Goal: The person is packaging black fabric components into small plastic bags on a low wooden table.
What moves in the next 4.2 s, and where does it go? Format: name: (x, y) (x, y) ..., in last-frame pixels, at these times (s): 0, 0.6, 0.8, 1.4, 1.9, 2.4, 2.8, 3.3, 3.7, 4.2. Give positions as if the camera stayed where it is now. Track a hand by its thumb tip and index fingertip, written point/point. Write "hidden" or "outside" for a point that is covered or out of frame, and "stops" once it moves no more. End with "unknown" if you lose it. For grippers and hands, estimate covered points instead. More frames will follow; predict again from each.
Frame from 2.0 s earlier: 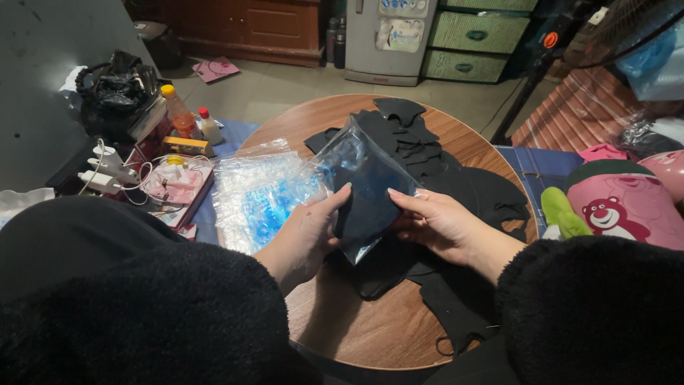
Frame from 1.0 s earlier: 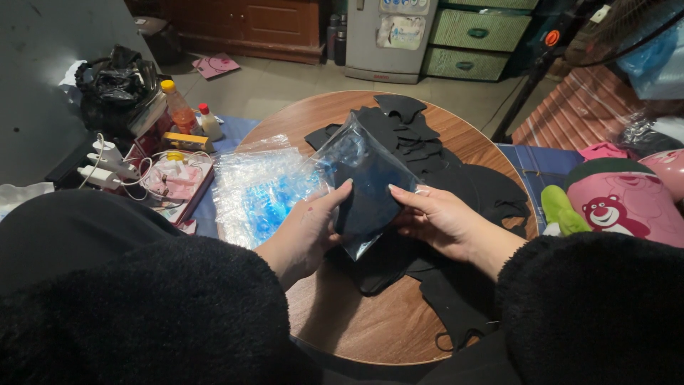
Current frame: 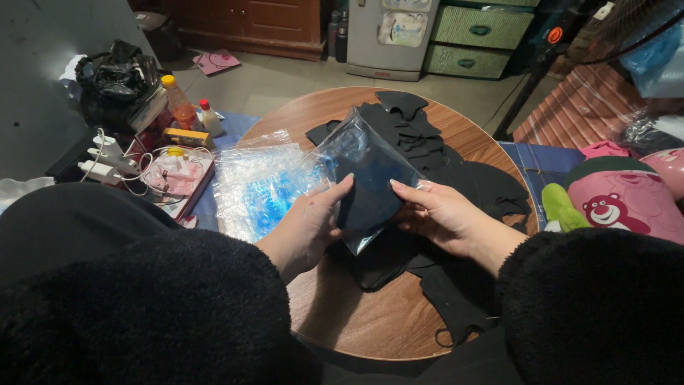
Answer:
left hand: (355, 172)/(341, 186) (356, 173)/(339, 186) (356, 173)/(338, 187) (347, 167)/(341, 184) (337, 167)/(337, 186) (302, 160)/(334, 186) (303, 163)/(334, 189) stops

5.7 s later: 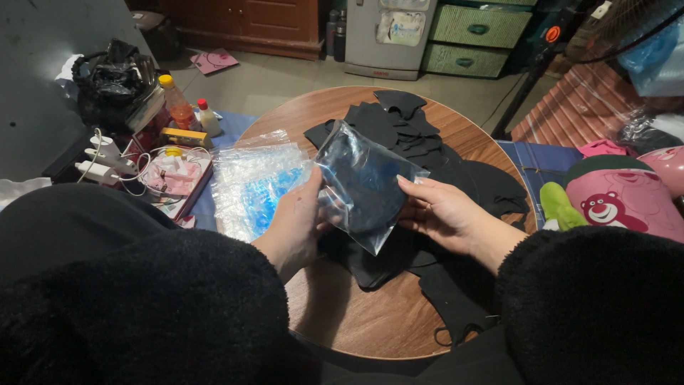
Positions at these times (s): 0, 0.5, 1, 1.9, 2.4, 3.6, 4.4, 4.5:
left hand: (314, 166)/(329, 185) (301, 163)/(321, 175) (301, 171)/(319, 173) (284, 176)/(323, 184) (279, 174)/(326, 182) stops

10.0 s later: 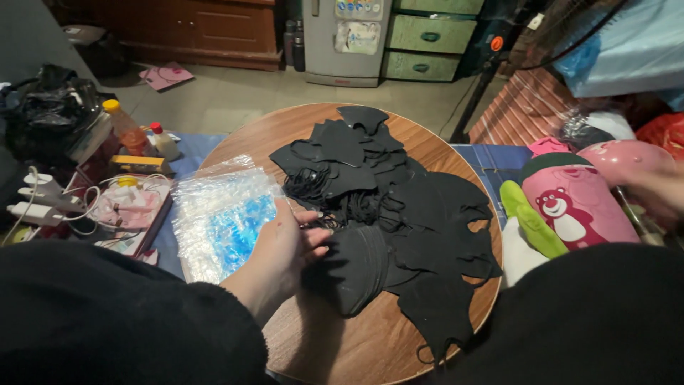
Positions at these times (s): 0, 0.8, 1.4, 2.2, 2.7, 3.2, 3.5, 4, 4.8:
stack of black fabric masks: (347, 267) (347, 267) (345, 268) (352, 234) (351, 265) (345, 296) stops
black fabric mask: hidden hidden hidden hidden (359, 255) (347, 237) (351, 237) (342, 236) (333, 235)
left hand: (271, 199)/(315, 215) (271, 211)/(308, 226) (347, 229)/(338, 219) (327, 216)/(314, 234) (332, 274)/(302, 280) (325, 219)/(311, 244) (346, 210)/(351, 234) (338, 210)/(355, 230) (330, 203)/(336, 226)

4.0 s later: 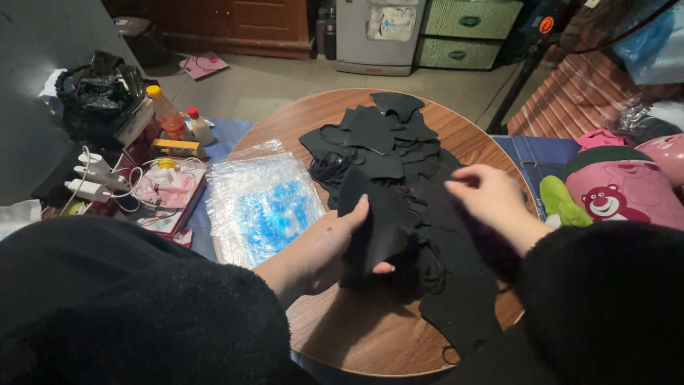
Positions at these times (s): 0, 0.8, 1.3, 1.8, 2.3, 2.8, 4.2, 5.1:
black fabric mask: (374, 220) (364, 220) (365, 220) (366, 219) (354, 211) (355, 215) (367, 238) (360, 217)
black fabric mask: (440, 198) (441, 193) (441, 191) (449, 191) (393, 215) (386, 213) (375, 238) (364, 217)
left hand: (372, 193)/(387, 215) (363, 187)/(367, 212) (367, 191)/(366, 215) (365, 191)/(364, 215) (366, 192)/(368, 218) (379, 195)/(373, 216) (399, 223)/(392, 253) (351, 191)/(358, 218)
right hand: (446, 189)/(454, 179) (446, 182)/(459, 185) (449, 176)/(443, 158) (444, 151)/(442, 158) (394, 201)/(387, 162) (396, 193)/(396, 174) (374, 220)/(359, 195) (461, 195)/(481, 179)

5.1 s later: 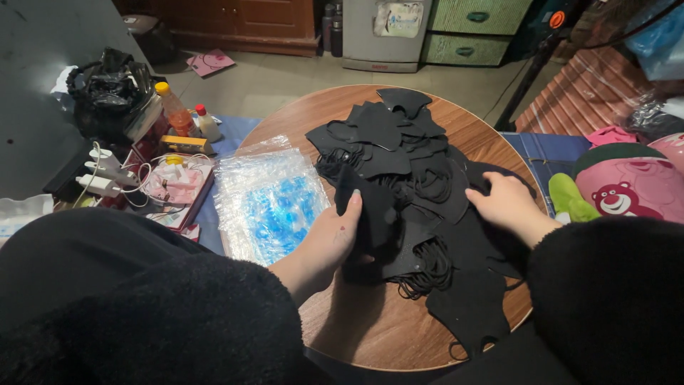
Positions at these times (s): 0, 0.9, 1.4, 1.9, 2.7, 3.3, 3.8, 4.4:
black fabric mask: (366, 212) (368, 214) (360, 208) (354, 204) (370, 213) (380, 220) (380, 220) (380, 228)
black fabric mask: (370, 212) (372, 214) (365, 208) (359, 203) (375, 213) (383, 220) (385, 220) (385, 228)
black fabric mask: (494, 187) (466, 186) (476, 156) (385, 205) (433, 149) (390, 217) (392, 220) (392, 229)
left hand: (357, 186)/(363, 212) (358, 188)/(363, 216) (351, 178)/(360, 207) (368, 174)/(382, 201) (366, 181)/(371, 209) (394, 193)/(389, 216) (391, 201)/(390, 227) (394, 201)/(394, 234)
right hand: (467, 191)/(488, 175) (443, 180)/(465, 171) (480, 141)/(494, 141) (383, 205)/(382, 191) (468, 133)/(470, 127) (400, 191)/(393, 177) (395, 194)/(390, 167) (383, 209)/(373, 166)

